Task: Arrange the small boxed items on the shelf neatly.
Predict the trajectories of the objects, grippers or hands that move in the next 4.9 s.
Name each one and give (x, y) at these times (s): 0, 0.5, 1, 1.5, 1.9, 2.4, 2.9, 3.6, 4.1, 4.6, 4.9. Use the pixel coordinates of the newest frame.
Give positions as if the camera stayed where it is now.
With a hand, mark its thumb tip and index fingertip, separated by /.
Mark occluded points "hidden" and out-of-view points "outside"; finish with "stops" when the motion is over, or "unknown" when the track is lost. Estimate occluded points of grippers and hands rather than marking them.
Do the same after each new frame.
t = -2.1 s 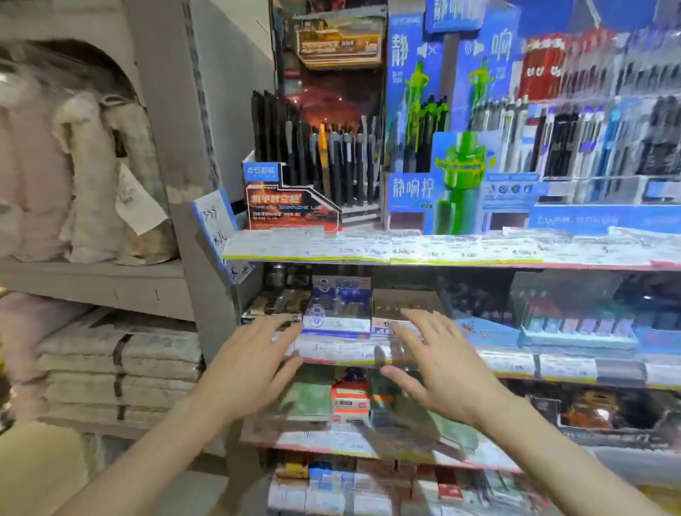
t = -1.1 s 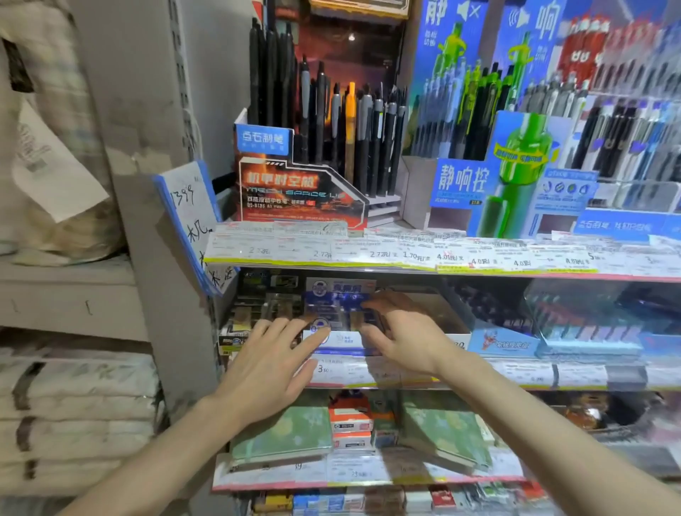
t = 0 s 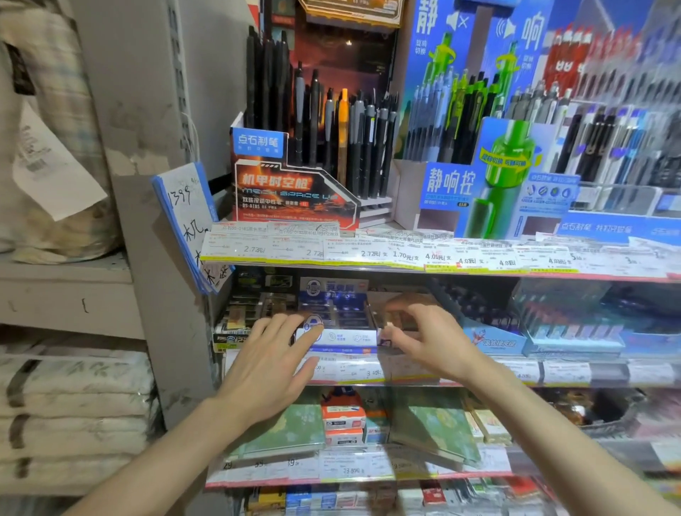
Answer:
small tan eraser: (386, 331) (444, 337) (387, 311) (385, 307) (382, 306) hidden hidden hidden hidden hidden hidden
small tan eraser: (236, 316) (236, 316) (236, 316) (236, 316) (236, 316) (236, 316) (236, 316) (235, 322) (237, 323) (327, 326) (414, 332)
left hand: (313, 358)/(316, 330) (350, 358)/(353, 330) (347, 355)/(354, 325) (345, 354)/(354, 324) (346, 354)/(354, 323) (282, 364)/(283, 329) (226, 371)/(240, 346) (169, 372)/(190, 320) (169, 370)/(189, 320) (239, 369)/(241, 329) (343, 356)/(342, 328)
right hand: (387, 325)/(387, 312) (445, 343)/(430, 323) (386, 316)/(382, 319) (394, 312)/(383, 306) (388, 312)/(379, 305) (339, 345)/(345, 315) (301, 333)/(310, 312) (211, 333)/(234, 327) (207, 329)/(228, 327) (325, 335)/(320, 314) (416, 338)/(414, 325)

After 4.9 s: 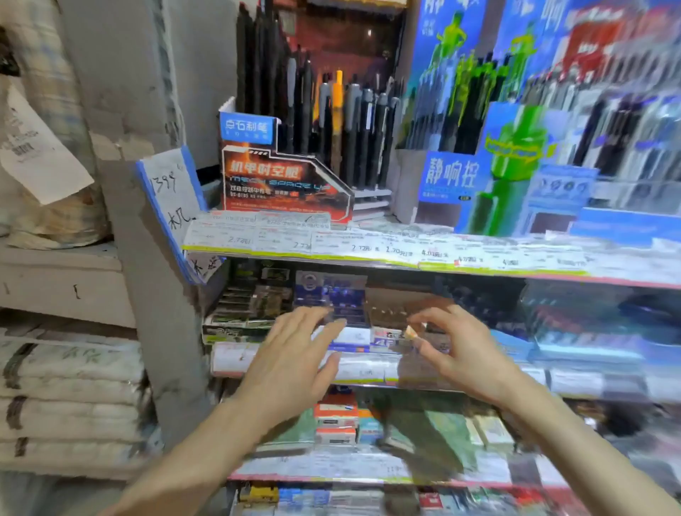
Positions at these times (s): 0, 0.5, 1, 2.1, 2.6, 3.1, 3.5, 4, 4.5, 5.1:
small tan eraser: (412, 332) (402, 312) hidden hidden hidden hidden hidden hidden hidden hidden
small tan eraser: (271, 304) (271, 304) (271, 304) (271, 304) (274, 300) (319, 299) (360, 315) (430, 312) hidden hidden
left hand: (334, 353)/(336, 325) (364, 343)/(347, 331) (365, 342)/(351, 328) (280, 299)/(270, 300) (279, 299)/(270, 300) (312, 310)/(310, 293) (357, 329)/(352, 310) (384, 330)/(379, 313) (382, 331)/(377, 318) (366, 330)/(358, 305)
right hand: (412, 338)/(411, 325) (411, 313)/(401, 311) (401, 310)/(387, 307) (353, 319)/(356, 324) (353, 319)/(357, 326) (360, 303)/(358, 296) (381, 310)/(376, 301) (444, 307)/(431, 309) (411, 299)/(404, 298) (405, 315)/(403, 316)

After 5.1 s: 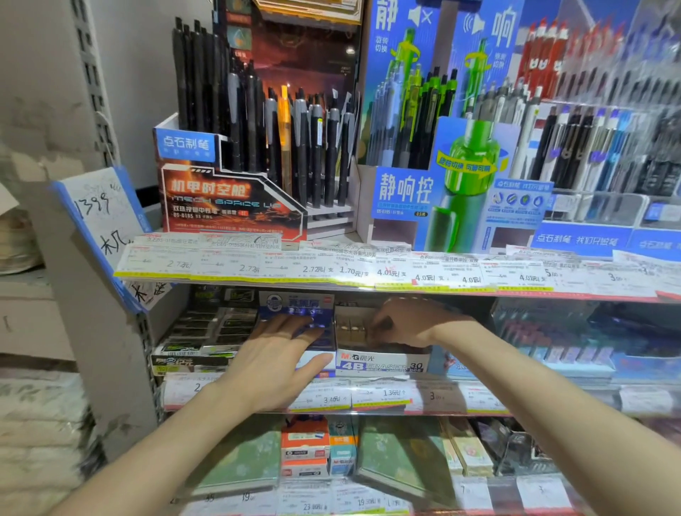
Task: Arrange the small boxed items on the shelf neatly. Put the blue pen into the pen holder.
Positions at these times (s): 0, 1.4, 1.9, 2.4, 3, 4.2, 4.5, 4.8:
left hand: (328, 354)/(322, 326) (312, 360)/(305, 343) (312, 358)/(305, 343) (305, 383)/(304, 349) outside/(398, 508) (647, 355)/(613, 332) (637, 352)/(602, 336) (640, 350)/(608, 334)
right hand: (371, 335)/(371, 335) (364, 361)/(380, 370) (374, 359)/(381, 341) (370, 401)/(392, 368) outside outside (661, 328)/(643, 321) (668, 327)/(648, 324)

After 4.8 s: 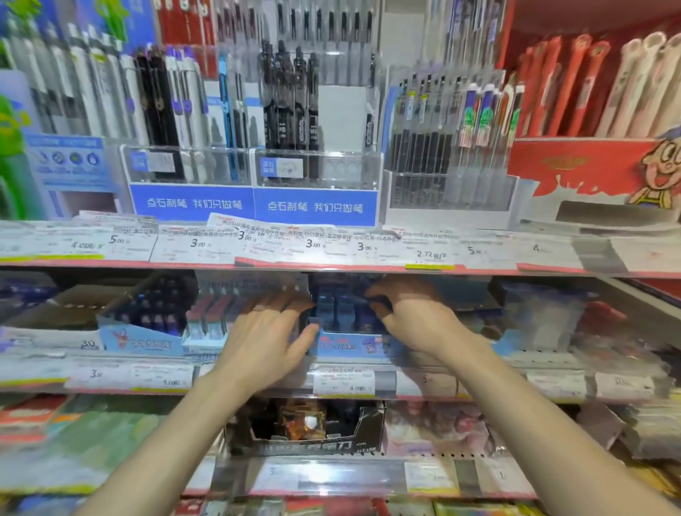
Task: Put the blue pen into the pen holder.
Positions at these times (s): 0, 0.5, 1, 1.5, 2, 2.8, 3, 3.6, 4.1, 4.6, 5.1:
blue pen: (372, 301) (363, 313) (352, 248) (337, 119) (316, 58) (319, 76) (327, 65) (323, 110) (325, 118) stops
left hand: (317, 325)/(307, 309) (299, 332)/(302, 310) (252, 242)/(257, 206) (258, 204)/(262, 157) (257, 198)/(264, 154) (258, 198)/(264, 156) (258, 199)/(263, 157) (260, 199)/(264, 155) (261, 199)/(264, 154) (260, 231)/(259, 185) (323, 363)/(322, 327)
right hand: (375, 300)/(368, 297) (384, 329)/(377, 316) (364, 280)/(349, 238) (335, 119)/(330, 12) (313, 41)/outside (316, 66)/outside (324, 56)/outside (321, 97)/(320, 13) (325, 113)/(327, 26) (318, 163)/(348, 104) (407, 379)/(429, 336)

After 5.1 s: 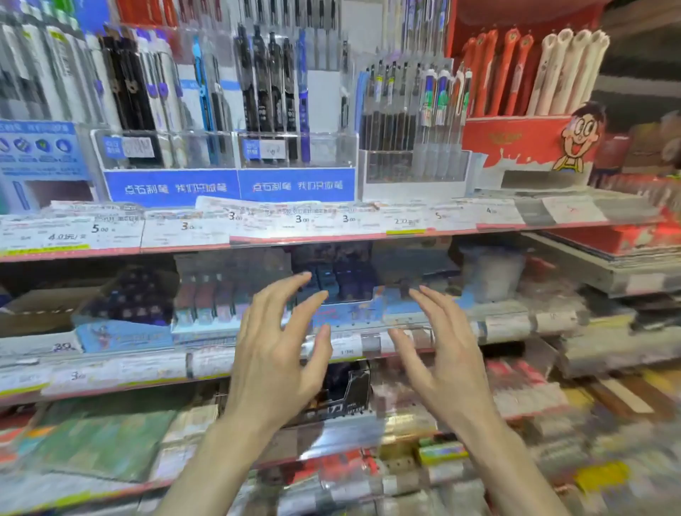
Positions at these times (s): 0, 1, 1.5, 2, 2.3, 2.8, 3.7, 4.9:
blue pen: hidden (406, 284) (433, 298) (391, 201) (359, 120) (330, 51) (320, 110) (317, 116)
left hand: (323, 326)/(319, 295) (371, 312)/(362, 287) (369, 316)/(366, 286) (290, 203)/(292, 163) (273, 173)/(271, 138) (270, 171)/(270, 137) (272, 171)/(270, 137) (309, 378)/(302, 338)
right hand: (397, 330)/(411, 293) (418, 285)/(414, 280) (430, 298)/(424, 278) (382, 160)/(380, 132) (349, 62)/(356, 34) outside (315, 53)/(310, 14) (396, 379)/(420, 338)

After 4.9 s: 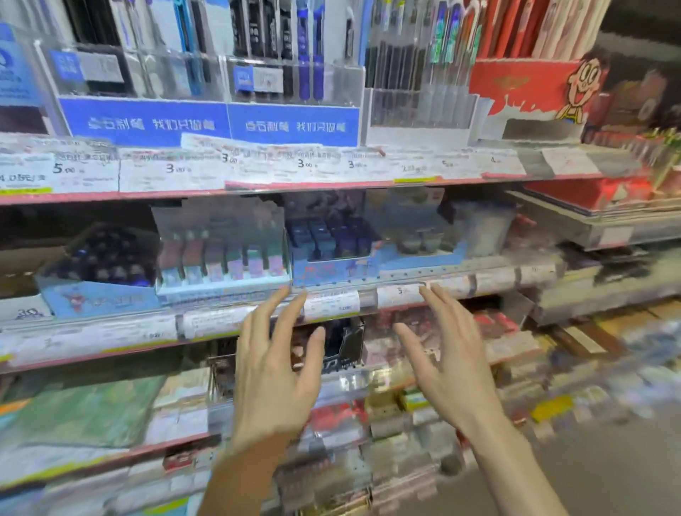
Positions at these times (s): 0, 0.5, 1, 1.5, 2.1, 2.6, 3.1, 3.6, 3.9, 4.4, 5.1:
blue pen: hidden (512, 200) (512, 200) (505, 205) (532, 223) (525, 256) (421, 173) outside outside outside outside
left hand: (317, 331)/(306, 293) (436, 285)/(422, 254) (444, 265)/(425, 252) (445, 265)/(428, 258) (446, 265)/(428, 256) (443, 278)/(435, 253) (328, 215)/(331, 167) (277, 107)/(272, 54) (284, 102)/(277, 61) stops
right hand: (402, 329)/(422, 290) (516, 271)/(523, 243) (496, 223)/(486, 205) (493, 226)/(479, 208) (503, 239)/(494, 225) (495, 276)/(491, 255) (411, 220)/(418, 172) (371, 28)/outside outside outside outside

